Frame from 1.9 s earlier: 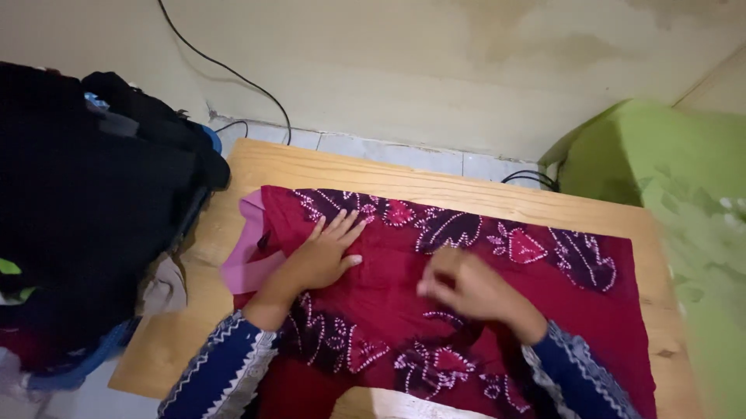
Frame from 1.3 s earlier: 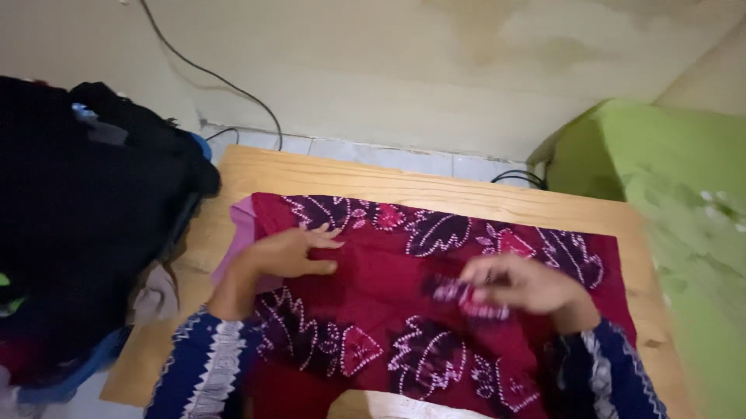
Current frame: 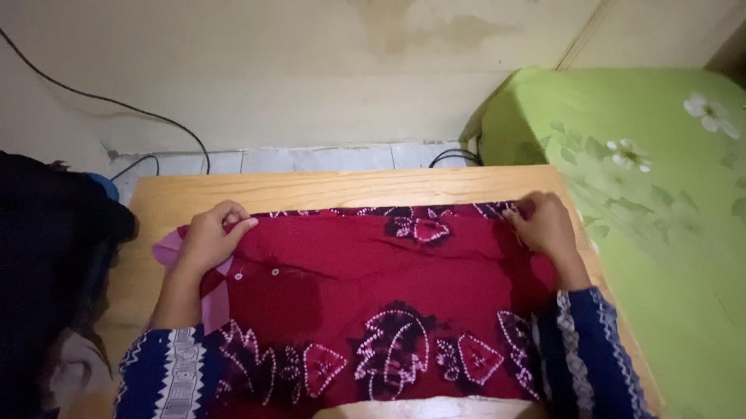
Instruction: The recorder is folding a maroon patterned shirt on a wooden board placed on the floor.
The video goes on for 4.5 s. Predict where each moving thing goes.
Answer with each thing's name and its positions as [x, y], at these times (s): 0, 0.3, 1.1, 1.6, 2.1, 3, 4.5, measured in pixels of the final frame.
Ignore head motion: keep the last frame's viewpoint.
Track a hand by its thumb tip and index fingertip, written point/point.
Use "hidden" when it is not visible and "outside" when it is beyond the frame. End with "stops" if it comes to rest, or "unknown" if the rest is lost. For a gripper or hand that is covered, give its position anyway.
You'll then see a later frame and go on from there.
maroon patterned shirt with pink collar: [373, 297] [377, 297] [376, 292] [381, 293] [384, 298] [388, 301] [372, 254]
left hand: [254, 223]/[242, 218] [254, 222]/[237, 223] [343, 269]/[346, 228] [338, 258]/[338, 218] [273, 223]/[261, 219] [373, 258]/[368, 220] [294, 197]/[277, 171]
right hand: [506, 213]/[522, 207] [507, 247]/[519, 234] [528, 214]/[532, 215] [521, 210]/[528, 210] [521, 214]/[523, 215] [375, 261]/[377, 222] [423, 210]/[447, 175]

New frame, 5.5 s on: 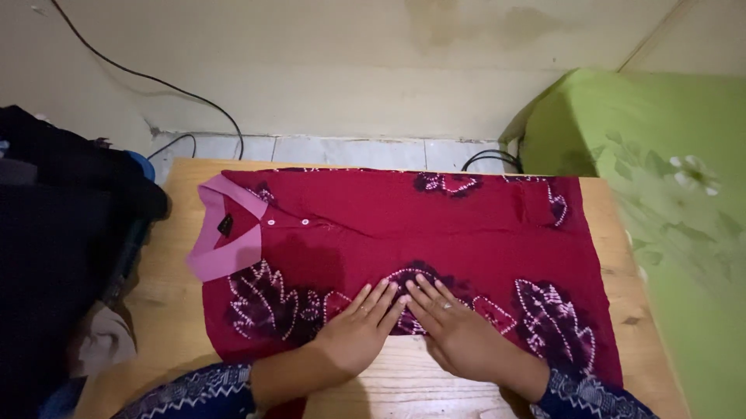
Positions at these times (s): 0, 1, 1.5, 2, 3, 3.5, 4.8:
maroon patterned shirt with pink collar: [402, 250] [404, 268] [403, 240] stops
left hand: [377, 331]/[400, 297] [309, 361]/[347, 316] [314, 290]/[320, 278] [335, 235]/[321, 231] [257, 282]/[263, 244] [253, 259]/[248, 244] [238, 263]/[226, 250]
right hand: [420, 346]/[408, 297] [508, 345]/[490, 297] [583, 289]/[574, 280] [573, 233]/[578, 235] [402, 277]/[396, 259] [301, 347]/[276, 344] [374, 325]/[380, 259]

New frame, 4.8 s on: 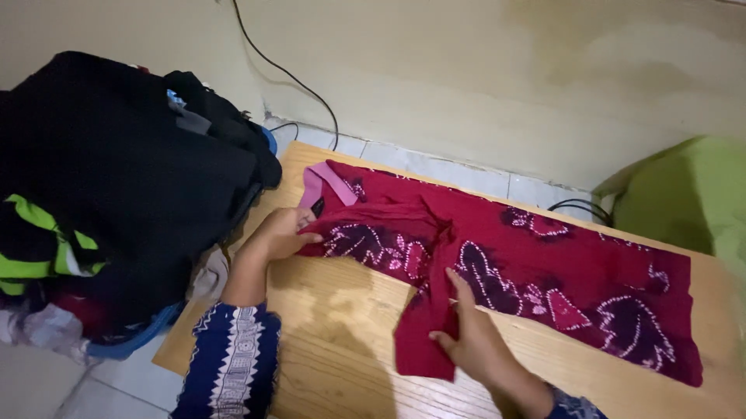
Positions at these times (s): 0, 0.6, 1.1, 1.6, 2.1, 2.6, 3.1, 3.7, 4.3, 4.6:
maroon patterned shirt with pink collar: [480, 258] [470, 254] [474, 255] [472, 252] [465, 249] [463, 248] [466, 248] [461, 247] stops
left hand: [320, 241]/[312, 226] [320, 232]/[309, 225] [361, 253]/[363, 233] [391, 222]/[391, 210] [395, 199]/[395, 200] [404, 205]/[400, 202] stops
right hand: [433, 334]/[452, 272] [641, 266]/[649, 254] [608, 275]/[642, 291] [601, 275]/[641, 283] [655, 280]/[676, 264] [640, 297]/[660, 289] [636, 290]/[645, 295] [649, 288]/[669, 289] [630, 329]/[637, 315] [633, 304]/[627, 289]

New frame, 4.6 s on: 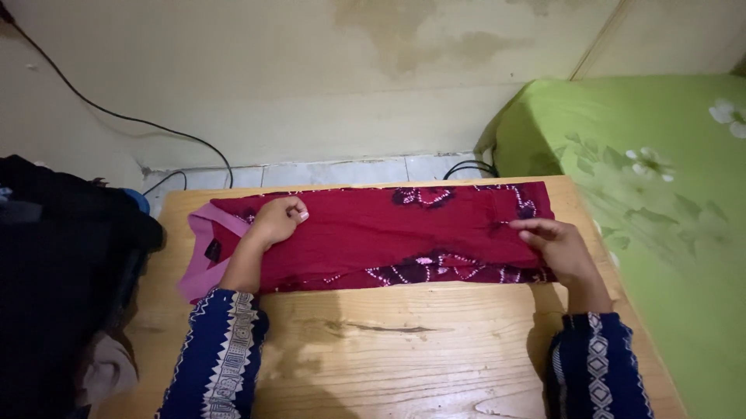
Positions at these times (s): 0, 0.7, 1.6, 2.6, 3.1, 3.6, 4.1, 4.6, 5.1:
maroon patterned shirt with pink collar: [375, 236] [379, 241] [389, 242] [392, 239] [391, 242] [384, 244] stops
left hand: [307, 216]/[304, 216] [310, 218]/[306, 214] [221, 279]/[212, 281] [228, 292]/[221, 283] [199, 290]/[205, 282] [256, 289]/[254, 268] [354, 248]/[340, 209] [345, 249]/[323, 215] [369, 250]/[352, 218]
right hand: [521, 236]/[514, 225] [520, 264]/[522, 211] [355, 244]/[337, 234] [342, 270]/[334, 253] [345, 270]/[327, 242] [349, 276]/[332, 248] [378, 246]/[373, 211] [394, 241]/[399, 203] [379, 252]/[380, 216]

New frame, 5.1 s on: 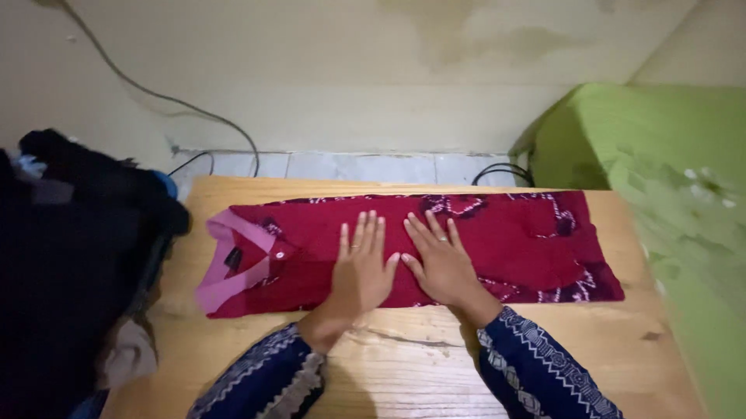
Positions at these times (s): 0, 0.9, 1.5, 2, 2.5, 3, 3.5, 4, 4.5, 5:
maroon patterned shirt with pink collar: [410, 250] [410, 250] [410, 250] [416, 254] [420, 258] [487, 253] [492, 246] [511, 255] [508, 255] [501, 254]
left hand: [394, 254]/[379, 218] [314, 246]/[288, 211] [289, 253]/[244, 226] [231, 253]/[194, 257] [233, 229]/[245, 221] [473, 203]/[470, 203] [480, 219]/[448, 189] [488, 252]/[468, 211] [485, 251]/[461, 213] [485, 264]/[459, 218]
right hand: [404, 257]/[408, 220] [482, 245]/[509, 215] [373, 255]/[387, 211] [296, 276]/[308, 227] [308, 258]/[320, 218] [455, 203]/[423, 190] [528, 216]/[494, 206] [585, 219]/[544, 211] [659, 236]/[624, 229] [507, 249]/[522, 216]

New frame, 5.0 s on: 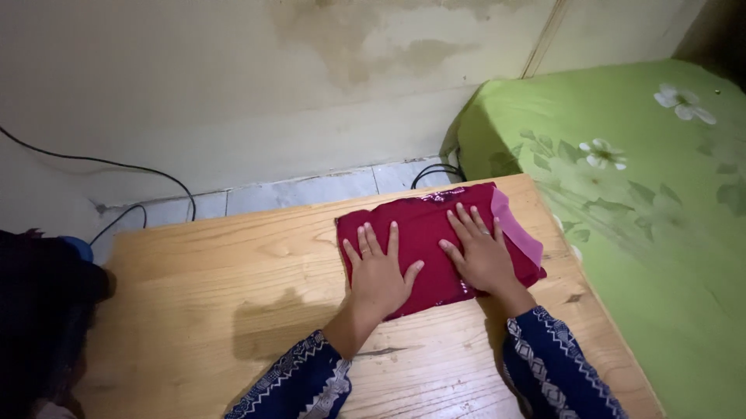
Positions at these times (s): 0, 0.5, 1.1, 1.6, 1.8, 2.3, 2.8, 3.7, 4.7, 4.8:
maroon patterned shirt with pink collar: [435, 249] [410, 261] [384, 298] [382, 294] [384, 293] [387, 292] [383, 288] stops
left hand: [420, 262]/[390, 223] [412, 300]/[368, 294] [371, 263]/[361, 281] [334, 215]/[324, 219] [331, 215]/[324, 224] [326, 215]/[319, 220] [320, 209]/[319, 217] [353, 262]/[327, 240] [388, 326]/[374, 275] [369, 313]/[356, 269]
right hand: [441, 243]/[450, 210] [410, 228]/[415, 198] [367, 243]/[355, 229] [413, 216]/[431, 223] [420, 208]/[428, 216] [429, 207]/[431, 211] [427, 204]/[433, 208] [401, 252]/[411, 223] [394, 309]/[392, 262] [400, 299]/[400, 254]

